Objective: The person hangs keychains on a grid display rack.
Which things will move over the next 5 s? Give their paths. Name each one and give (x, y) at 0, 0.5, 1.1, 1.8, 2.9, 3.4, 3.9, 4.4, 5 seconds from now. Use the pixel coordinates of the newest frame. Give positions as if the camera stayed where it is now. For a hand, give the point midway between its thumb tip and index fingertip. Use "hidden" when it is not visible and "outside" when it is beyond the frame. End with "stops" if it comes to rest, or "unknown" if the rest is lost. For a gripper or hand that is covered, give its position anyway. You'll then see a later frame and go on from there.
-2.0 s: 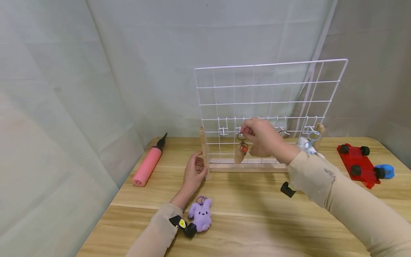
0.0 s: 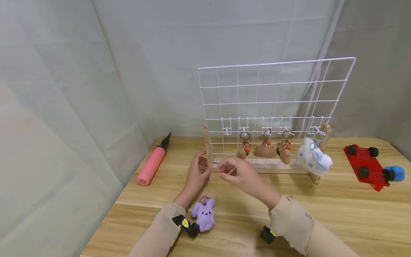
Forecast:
purple plush bunny keychain: (205, 215) (205, 215) (205, 215) (204, 216) (206, 215) (207, 216) (209, 216) (213, 213) (220, 202)
right hand: (212, 173) (204, 189) (198, 198) (197, 201) (196, 201) (198, 202) (204, 200) (210, 192) (212, 184)

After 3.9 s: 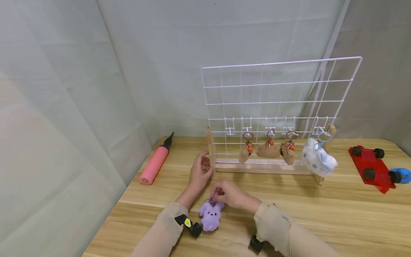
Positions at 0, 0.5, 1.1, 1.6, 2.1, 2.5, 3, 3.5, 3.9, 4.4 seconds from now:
purple plush bunny keychain: (211, 216) (215, 213) (222, 202) (224, 186) (224, 169) (227, 159) (228, 152) stops
right hand: (206, 200) (212, 192) (215, 184) (217, 166) (221, 150) (223, 140) (224, 133) stops

